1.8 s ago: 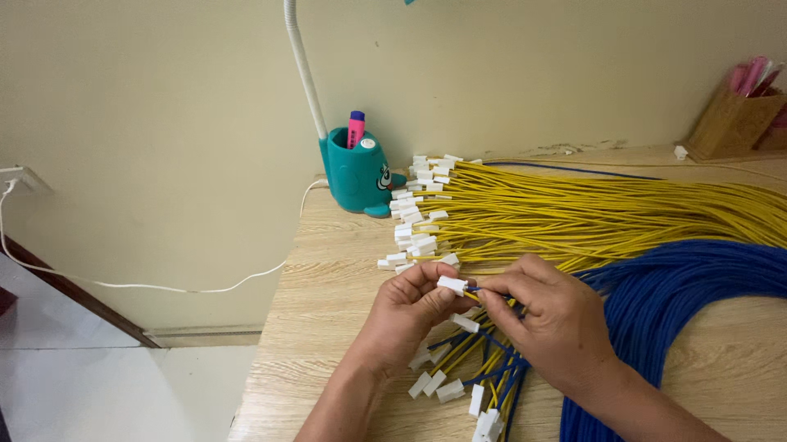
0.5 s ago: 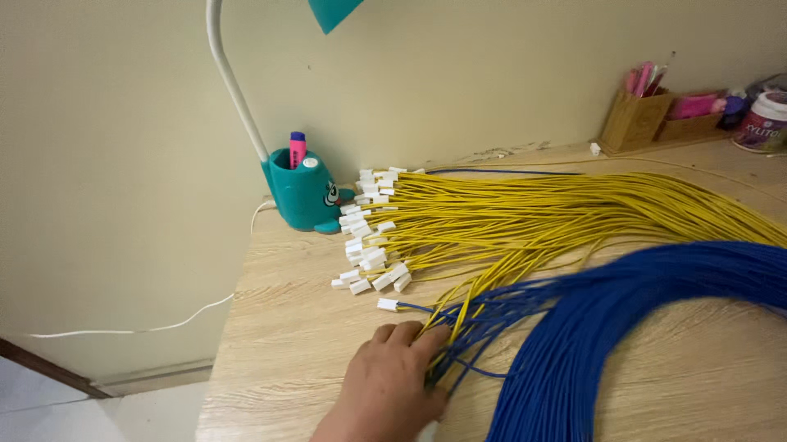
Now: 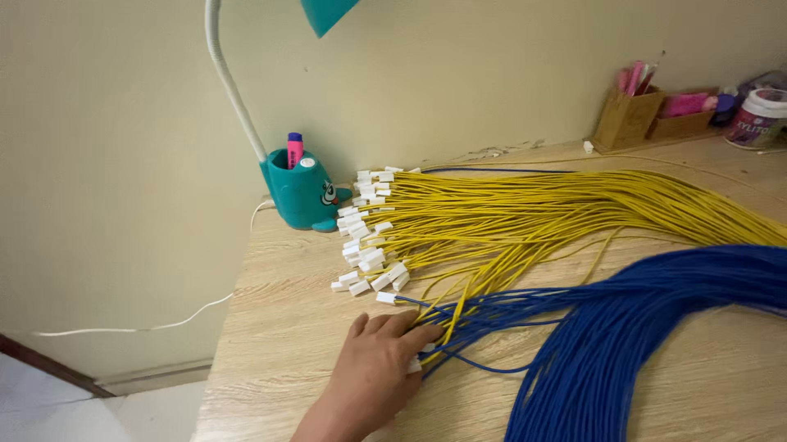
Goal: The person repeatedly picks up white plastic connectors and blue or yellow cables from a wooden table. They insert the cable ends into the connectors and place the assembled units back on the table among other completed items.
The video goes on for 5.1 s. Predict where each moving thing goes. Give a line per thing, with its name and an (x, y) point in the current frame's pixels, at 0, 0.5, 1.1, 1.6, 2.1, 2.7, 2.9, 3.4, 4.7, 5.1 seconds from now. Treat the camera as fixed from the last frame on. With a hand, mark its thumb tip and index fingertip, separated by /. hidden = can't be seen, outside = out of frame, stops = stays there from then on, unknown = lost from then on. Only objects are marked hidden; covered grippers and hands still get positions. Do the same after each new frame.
blue cable: hidden hidden hidden (468, 341) (460, 374) (452, 380) (452, 383) (450, 387) (454, 346) (467, 319)
left hand: (415, 376)/(439, 332) (411, 374)/(436, 323) (380, 288)/(380, 284) (401, 287)/(386, 275) (397, 270)/(392, 261) (394, 289)/(389, 286) (390, 283)/(385, 270) (388, 285)/(398, 280) (397, 257)/(401, 252) (404, 291)/(404, 294)

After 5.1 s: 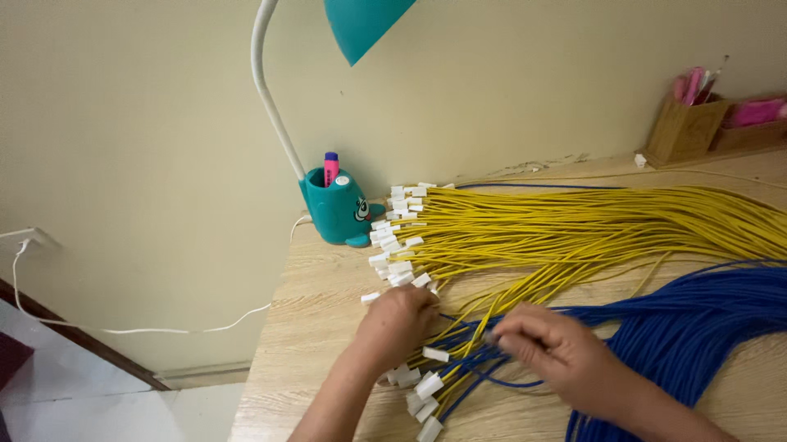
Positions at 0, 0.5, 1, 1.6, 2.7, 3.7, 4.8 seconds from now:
bundle of assembled blue and yellow cables: (471, 340) (480, 369) (485, 386) stops
blue cable: (496, 339) (500, 324) (487, 338) (491, 337) (494, 321) (496, 329) (496, 334)
yellow cable with white connector: (437, 309) (450, 319) (427, 338) (438, 332) (453, 326) (457, 334) (465, 339)
left hand: (433, 306)/(433, 309) (446, 322)/(449, 322) (440, 348)/(448, 315) (451, 344)/(446, 298) (454, 334)/(457, 317) (455, 342)/(458, 324) (460, 342)/(462, 331)
right hand: (504, 340)/(492, 343) (505, 332)/(495, 328) (491, 346)/(485, 348) (502, 342)/(489, 336) (503, 330)/(494, 321) (506, 333)/(500, 327) (500, 339)/(495, 331)

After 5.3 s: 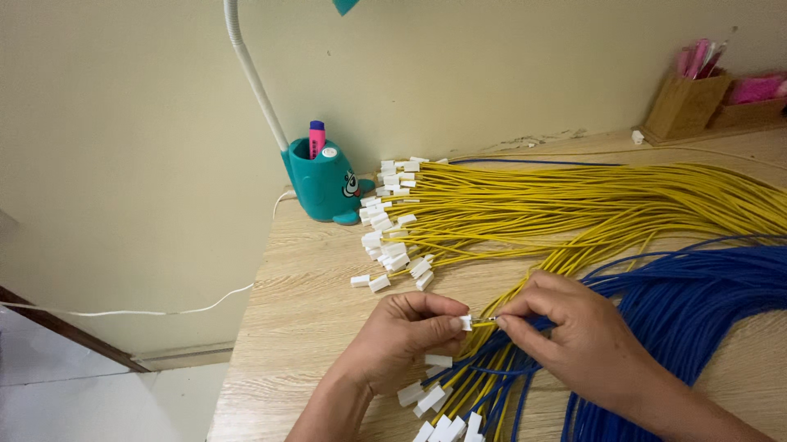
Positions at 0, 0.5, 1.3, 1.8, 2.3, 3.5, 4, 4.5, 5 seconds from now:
blue cable: (496, 319) (507, 305) (498, 322) (497, 325) (490, 331) (466, 343) stops
yellow cable with white connector: (465, 323) (460, 320) (464, 323) (462, 320) (465, 330) (437, 347) stops
yellow cable with white connector: hidden hidden hidden hidden hidden (421, 269) (423, 267) (397, 286) (412, 287)
left hand: (461, 324)/(461, 312) (455, 322)/(457, 311) (458, 325)/(458, 315) (460, 323)/(456, 299) (464, 334)/(458, 300) (439, 321)/(443, 315) (420, 312)/(428, 299) (419, 304)/(422, 271) (418, 293)/(427, 282)
right hand: (501, 319)/(499, 324) (511, 308)/(511, 315) (501, 323)/(506, 332) (506, 327)/(514, 337) (492, 334)/(497, 343) (456, 267)/(453, 263) (448, 250)/(460, 252) (487, 275)/(490, 271) (524, 312)/(528, 305)

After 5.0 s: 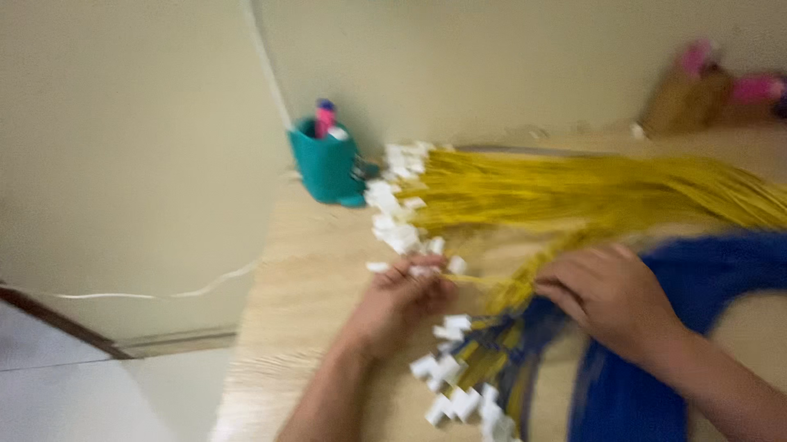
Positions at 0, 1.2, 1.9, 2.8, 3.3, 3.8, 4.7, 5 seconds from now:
yellow cable with white connector: (424, 270) (444, 282) (444, 284) (443, 284) (442, 285) (449, 292) (453, 299) (440, 325)
blue cable: hidden (562, 374) (499, 267) (491, 285) (488, 288) (481, 295) (474, 300) (471, 323)
left hand: (431, 276)/(439, 265) (452, 289)/(452, 274) (453, 292)/(452, 278) (449, 292)/(452, 277) (451, 293)/(452, 279) (458, 302)/(460, 287) (463, 306)/(465, 293) (450, 304)/(456, 297)
right hand: (538, 294)/(542, 287) (583, 357)/(568, 356) (513, 274)/(513, 270) (506, 284)/(510, 286) (503, 288)/(518, 298) (494, 294)/(509, 302) (484, 300)/(482, 299) (487, 291)/(481, 286)

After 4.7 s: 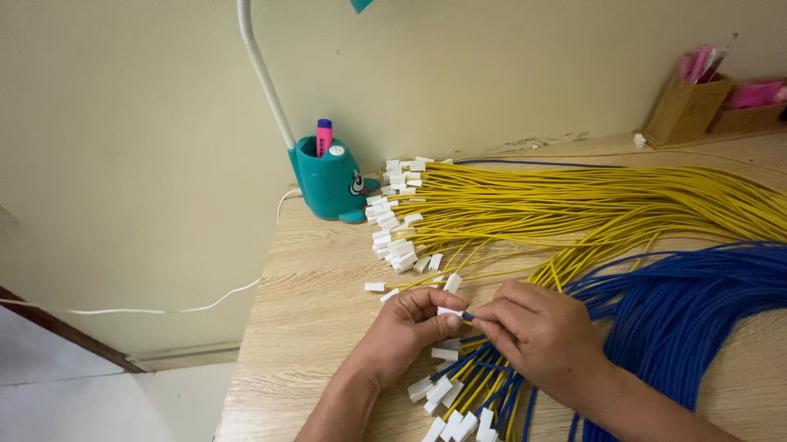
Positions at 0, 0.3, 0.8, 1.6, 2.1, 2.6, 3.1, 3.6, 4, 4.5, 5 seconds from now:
yellow cable with white connector: (450, 314) (435, 342) stops
blue cable: (469, 317) (465, 340) stops
yellow cable with white connector: (453, 284) (453, 284) (458, 291) (447, 288) (445, 289) (440, 288) (437, 289) (438, 290) (439, 290) (446, 294) (450, 296)
blue cable: hidden hidden hidden hidden outside (534, 398) (472, 276) (482, 281) (481, 283) (474, 289) (474, 291)
left hand: (460, 322)/(462, 308) (446, 320)/(452, 313) (442, 306)/(431, 278) (448, 298)/(447, 285) (446, 292)/(444, 286) (441, 289)/(444, 282) (438, 289)/(440, 283) (437, 289)/(441, 282) (438, 291)/(443, 283) (443, 292)/(447, 285) (448, 297)/(450, 291)
right hand: (478, 317)/(477, 315) (482, 307)/(477, 301) (469, 266)/(464, 259) (482, 285)/(489, 294) outside (553, 384)/(562, 393) (490, 282)/(491, 282) (500, 286)/(504, 284) (498, 280)/(506, 289) (489, 288)/(498, 295) (484, 294)/(488, 297)

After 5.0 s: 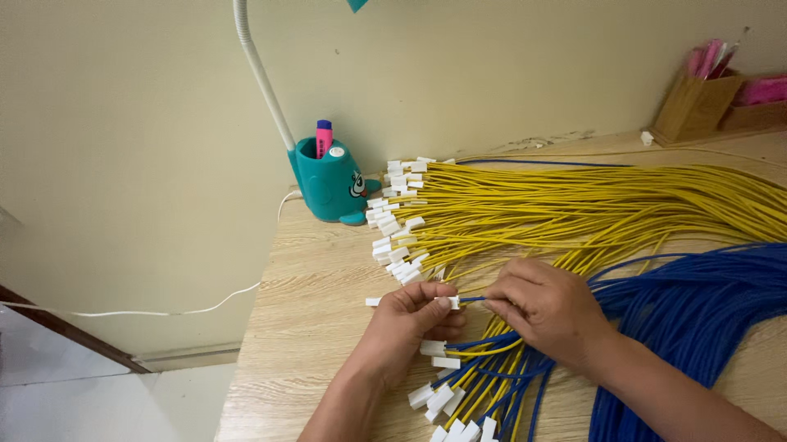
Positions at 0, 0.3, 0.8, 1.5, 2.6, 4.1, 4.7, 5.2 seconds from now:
yellow cable with white connector: (450, 302) (453, 305) (463, 335) (456, 338) stops
blue cable: (475, 298) (473, 303) (488, 328) stops
yellow cable with white connector: hidden hidden hidden (398, 282) (390, 273) (445, 294) stops
blue cable: hidden hidden hidden hidden hidden outside (499, 275) (494, 293)
left hand: (450, 302)/(452, 295) (453, 305)/(456, 298) (461, 326)/(466, 339) (450, 296)/(440, 316) (392, 271)/(389, 263) (446, 299)/(449, 275) (451, 303)/(446, 285) (449, 302)/(441, 287)
right hand: (486, 299)/(490, 302) (486, 302)/(487, 306) (484, 283)/(484, 277) (506, 269)/(504, 270) (502, 324)/(510, 307) outside (525, 282)/(518, 283) (514, 296)/(510, 296)

